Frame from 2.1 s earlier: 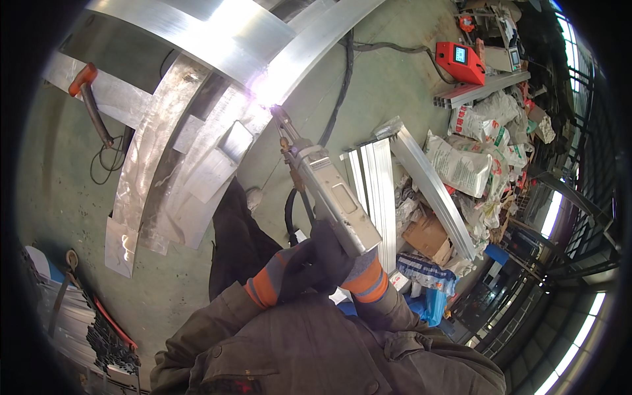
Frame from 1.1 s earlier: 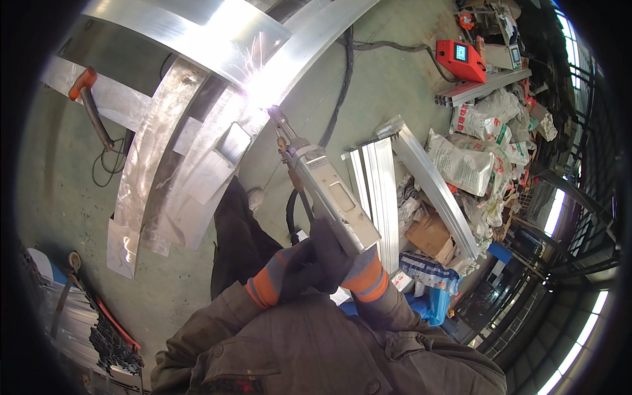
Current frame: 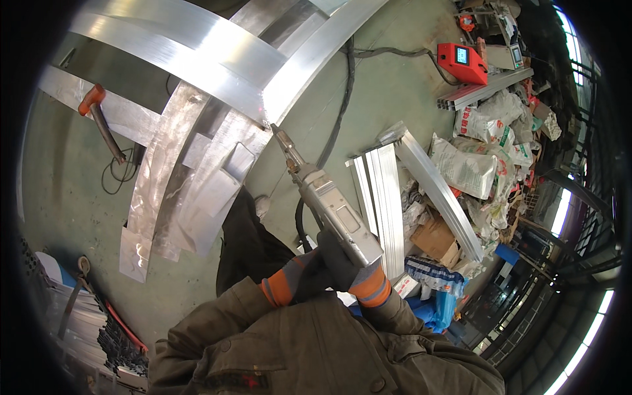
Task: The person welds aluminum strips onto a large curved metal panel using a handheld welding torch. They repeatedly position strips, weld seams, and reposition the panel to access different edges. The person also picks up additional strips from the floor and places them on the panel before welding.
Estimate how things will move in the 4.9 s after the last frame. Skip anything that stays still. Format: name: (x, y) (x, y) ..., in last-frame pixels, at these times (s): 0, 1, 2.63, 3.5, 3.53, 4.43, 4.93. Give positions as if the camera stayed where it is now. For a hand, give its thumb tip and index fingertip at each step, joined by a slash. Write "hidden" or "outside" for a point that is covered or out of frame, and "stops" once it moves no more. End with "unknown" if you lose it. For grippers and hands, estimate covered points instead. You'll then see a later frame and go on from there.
handheld laser welding torch: (329, 205) (326, 203) (367, 203) (441, 207) (437, 195) hidden hidden
short aluminum tube offcut: (237, 162) (237, 162) (237, 162) (182, 168) (163, 183) (142, 206) (143, 183)
left hand: (337, 279)/(343, 255) (334, 276)/(342, 262) (343, 277)/(351, 248) (193, 185)/(166, 172) (185, 184)/(157, 174) (172, 162)/(144, 165) (248, 141)/(218, 136)
right hand: (316, 258)/(318, 237) (315, 237)/(315, 223) (336, 256)/(339, 239) (431, 211)/(430, 202) (433, 206)/(431, 200) (473, 91)/(471, 84) (490, 99)/(488, 91)

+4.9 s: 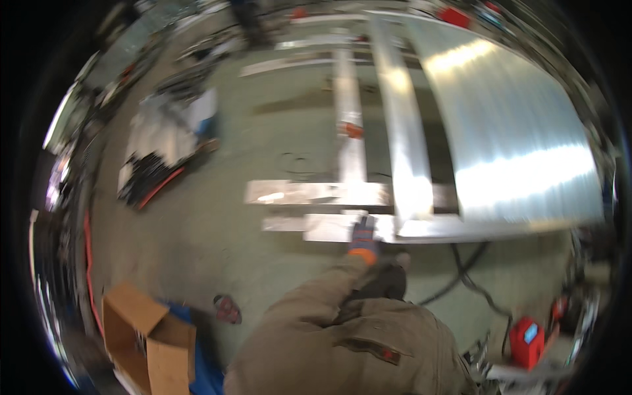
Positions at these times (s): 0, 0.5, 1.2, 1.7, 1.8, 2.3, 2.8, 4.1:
handheld laser welding torch: hidden hidden (599, 234) (558, 153) (552, 152) (533, 148) hidden hidden
left hand: (379, 238)/(375, 220) (367, 245)/(363, 222) (358, 258)/(348, 244) (397, 354)/(383, 356) (409, 358)/(397, 361) (453, 362)/(441, 365) (444, 353)/(442, 354) (421, 338)/(422, 338)
right hand: (513, 338)/(517, 334) (519, 379)/(521, 379) (593, 235)/(596, 238) (551, 157)/(556, 155) (545, 151)/(550, 148) (529, 144)/(534, 142) (500, 128)/(504, 118) (375, 351)/(363, 341)

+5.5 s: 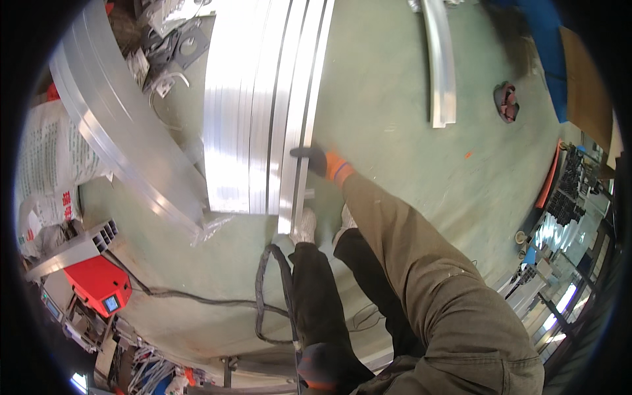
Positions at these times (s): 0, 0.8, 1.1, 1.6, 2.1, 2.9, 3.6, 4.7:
long aluminum strip: (301, 94) (309, 75) (348, 50) hidden hidden outside outside outside
long aluminum strip: (314, 94) (322, 83) (361, 63) hidden hidden outside outside (458, 385)
left hand: (331, 348)/(321, 341) (290, 246)/(299, 241) (320, 277)/(323, 262) (418, 364)/(344, 370) unknown
right hand: (291, 151)/(290, 144) (310, 105)/(307, 107) (350, 132)/(311, 143) (529, 274)/(466, 266) unknown

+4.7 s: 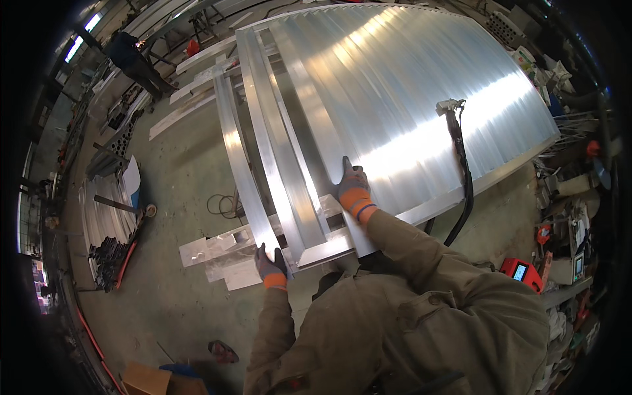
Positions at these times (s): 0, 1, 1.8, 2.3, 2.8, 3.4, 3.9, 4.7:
long aluminum strip: (318, 123) (309, 118) (308, 123) (307, 122) (312, 139) (319, 155) (320, 160) (323, 163)
long aluminum strip: (237, 158) (249, 164) stops
left hand: (278, 247)/(268, 242) (365, 225)/(327, 211) (361, 224)/(325, 213) (360, 224)/(323, 213) (343, 198)/(309, 191) stops
right hand: (328, 183)/(347, 158) (329, 167)/(336, 160) (326, 170)/(333, 165) (324, 168)/(331, 164) (323, 168)/(329, 163) (428, 152)/(426, 147) (463, 139)/(473, 132) (452, 130)/(465, 123)

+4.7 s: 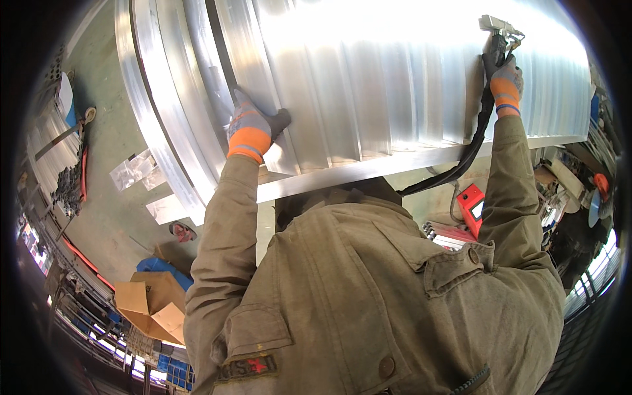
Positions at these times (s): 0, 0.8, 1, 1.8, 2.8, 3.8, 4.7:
handheld laser welding torch: (501, 30) (501, 28) (501, 29) (503, 29) (502, 30) (505, 39) (569, 74)
long aluminum strip: (249, 54) (250, 62) (250, 65) (260, 74) (255, 72) (249, 70) (250, 69)
left hand: (282, 114)/(231, 90) (289, 119)/(234, 93) (291, 119)/(236, 94) (294, 118)/(249, 97) (293, 115)/(248, 100) (286, 116)/(234, 94) (285, 117)/(232, 94)
right hand: (485, 55)/(507, 58) (488, 48)/(511, 50) (490, 47)/(511, 49) (500, 46)/(513, 51) (502, 49)/(512, 49) (497, 43)/(508, 47) (547, 79)/(546, 83)

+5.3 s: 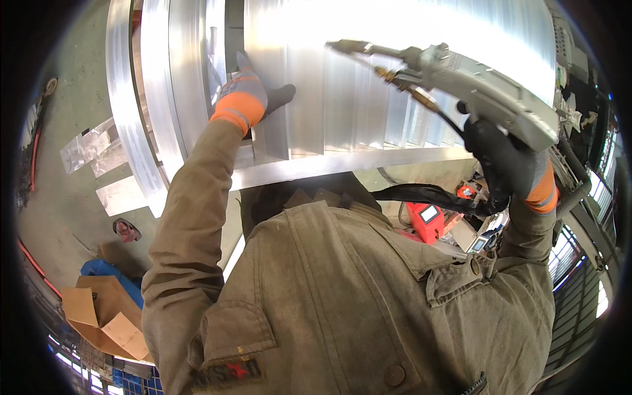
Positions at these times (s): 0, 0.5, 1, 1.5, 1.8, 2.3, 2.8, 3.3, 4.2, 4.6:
handheld laser welding torch: (464, 84) (412, 90) (409, 96) (335, 130) (300, 124) (292, 129) (290, 130) (293, 130) (297, 147) (301, 145)
long aluminum strip: (265, 39) (265, 40) (265, 41) (266, 40) (270, 41) (274, 43) (275, 43) (274, 43) (280, 39) (278, 38)
left hand: (289, 91)/(236, 57) (291, 91)/(239, 55) (289, 92)/(236, 56) (290, 91)/(238, 55) (295, 90)/(243, 54) (300, 88)/(246, 53) stops
right hand: (483, 124)/(472, 103) (424, 127)/(414, 110) (417, 130)/(411, 117) (357, 161)/(337, 142) (317, 152)/(303, 137) (310, 155)/(302, 137) (305, 156)/(298, 137) (309, 155)/(300, 142) (311, 170)/(305, 145) (316, 169)/(307, 148)

